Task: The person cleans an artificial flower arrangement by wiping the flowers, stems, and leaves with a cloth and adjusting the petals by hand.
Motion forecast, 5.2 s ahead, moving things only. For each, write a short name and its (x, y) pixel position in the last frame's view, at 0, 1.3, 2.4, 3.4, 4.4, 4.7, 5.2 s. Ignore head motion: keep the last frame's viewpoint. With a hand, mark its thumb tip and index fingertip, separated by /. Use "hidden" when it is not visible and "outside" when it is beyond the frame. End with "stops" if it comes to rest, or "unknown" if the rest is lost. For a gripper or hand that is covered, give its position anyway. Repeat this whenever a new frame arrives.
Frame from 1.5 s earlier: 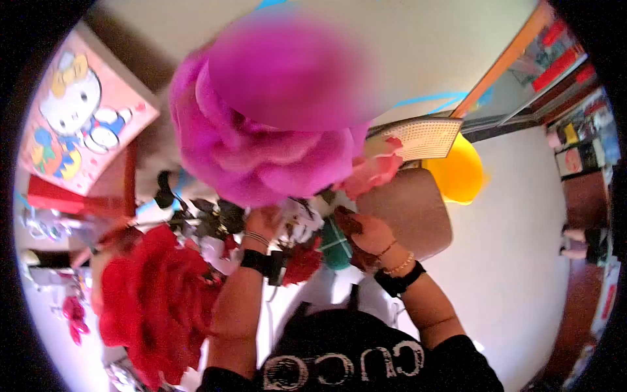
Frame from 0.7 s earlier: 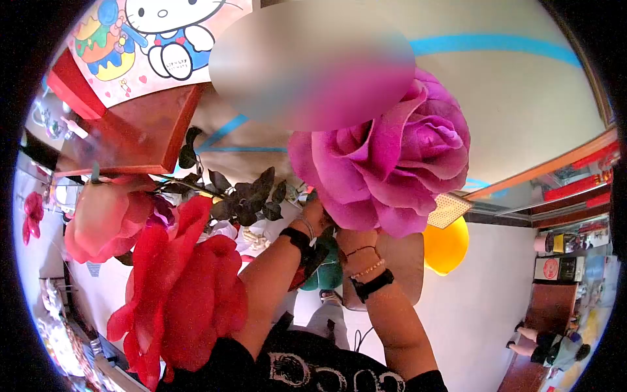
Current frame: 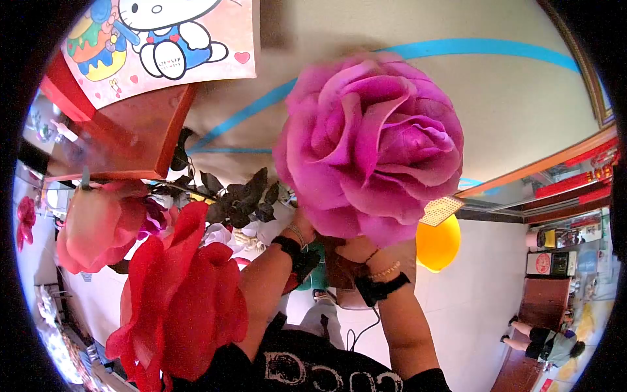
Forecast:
brown cloth: (341, 265) (342, 244) (338, 276) (337, 249) (331, 269) (309, 256) (260, 216)
left hand: (315, 190)/(330, 191) (316, 197)/(328, 202) (314, 202)/(336, 206) (309, 200)/(331, 205) (307, 229)/(313, 223) (268, 192)/(256, 168) (257, 176)/(251, 176)
right hand: (329, 232)/(337, 201) (348, 233)/(350, 220) (345, 270)/(337, 254) (345, 257)/(343, 235) (336, 260)/(327, 243) (312, 242)/(309, 223) (260, 219)/(267, 208)

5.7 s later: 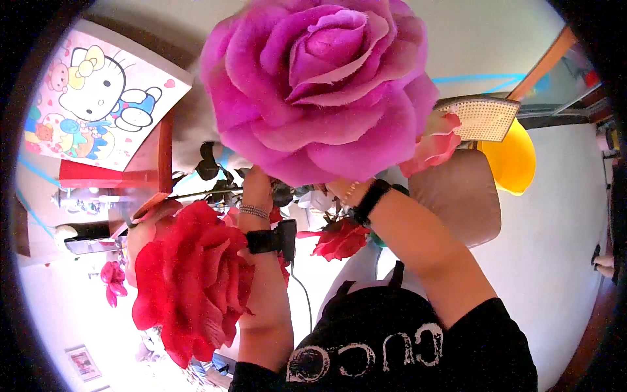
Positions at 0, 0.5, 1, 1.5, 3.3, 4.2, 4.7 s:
brown cloth: (291, 192) (297, 197) (304, 202) (287, 204) (322, 208) (312, 198) (331, 213)
left hand: (264, 156)/(277, 158) (243, 173)/(246, 161) (242, 190)/(232, 180) (256, 186)/(254, 186) (282, 209)/(284, 202) (257, 199)/(268, 182) (268, 192)/(276, 181)
right hand: (297, 153)/(294, 139) (318, 167)/(318, 163) (306, 203)/(301, 184) (285, 201)/(280, 181) (313, 193)/(308, 184) (313, 199)/(314, 193) (315, 177)/(312, 161)

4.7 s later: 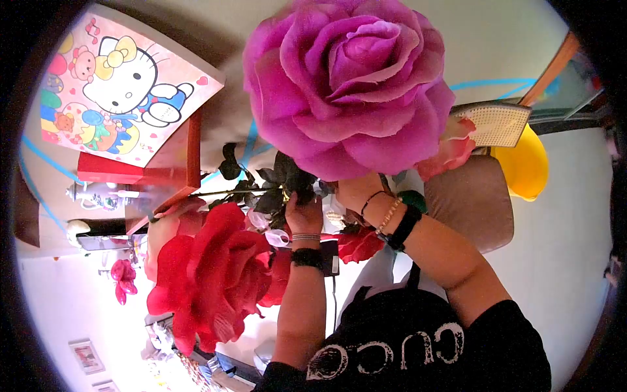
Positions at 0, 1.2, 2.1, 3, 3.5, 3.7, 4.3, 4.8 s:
brown cloth: (353, 214) hidden (394, 216) (326, 182) (327, 184) (325, 196) (423, 242) (448, 242)
left hand: (291, 193)/(298, 182) (284, 194)/(290, 180) (322, 188)/(324, 180) (312, 187)/(322, 173) (333, 189)/(328, 176) (304, 188)/(321, 176) (319, 202)/(330, 193) (350, 184)/(357, 178)
right hand: (338, 178)/(335, 163) (335, 184)/(327, 169) (382, 193)/(381, 183) (328, 188)/(322, 176) (342, 197)/(336, 185) (333, 202)/(330, 194) (416, 232)/(407, 218) (451, 234)/(442, 218)

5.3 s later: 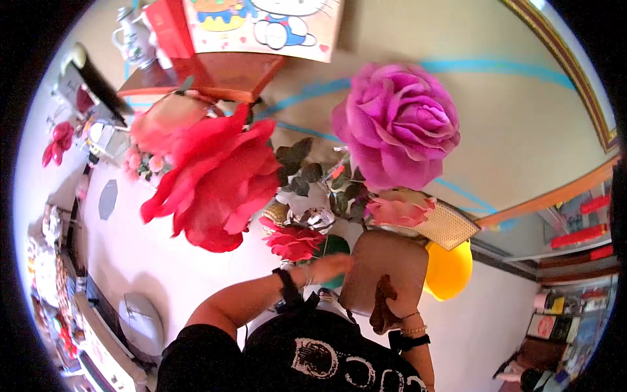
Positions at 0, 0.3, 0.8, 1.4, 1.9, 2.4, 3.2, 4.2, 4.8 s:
brown cloth: (383, 304) (387, 313) (360, 305) (219, 317) (234, 295) (206, 261) (177, 241) (189, 244) (175, 243)
left hand: (345, 267)/(349, 262) (288, 303)/(287, 294) (267, 331)/(265, 328) (189, 351)/(191, 348) (178, 324)/(180, 322) (161, 297)/(163, 297) (130, 180)/(125, 165) (138, 208)/(132, 188) (169, 247)/(179, 231)
right hand: (388, 299)/(389, 282) (387, 307)/(386, 295) (350, 300)/(345, 284) (209, 309)/(208, 302) (222, 286)/(227, 282) (201, 255)/(203, 251) (176, 239)/(186, 227) (188, 247)/(191, 232) (181, 249)/(173, 230)

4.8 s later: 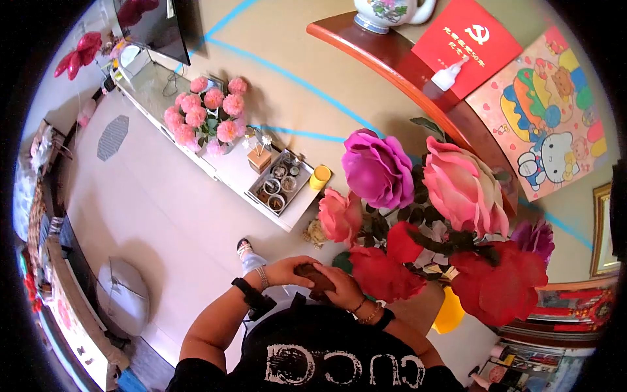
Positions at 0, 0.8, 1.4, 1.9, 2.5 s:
brown cloth: (316, 280) (352, 253) (354, 270) (344, 264) (334, 261)
left hand: (311, 287)/(321, 265) (356, 277)/(360, 261) (356, 294)/(360, 282) (348, 284)/(352, 272) (333, 277)/(337, 263)

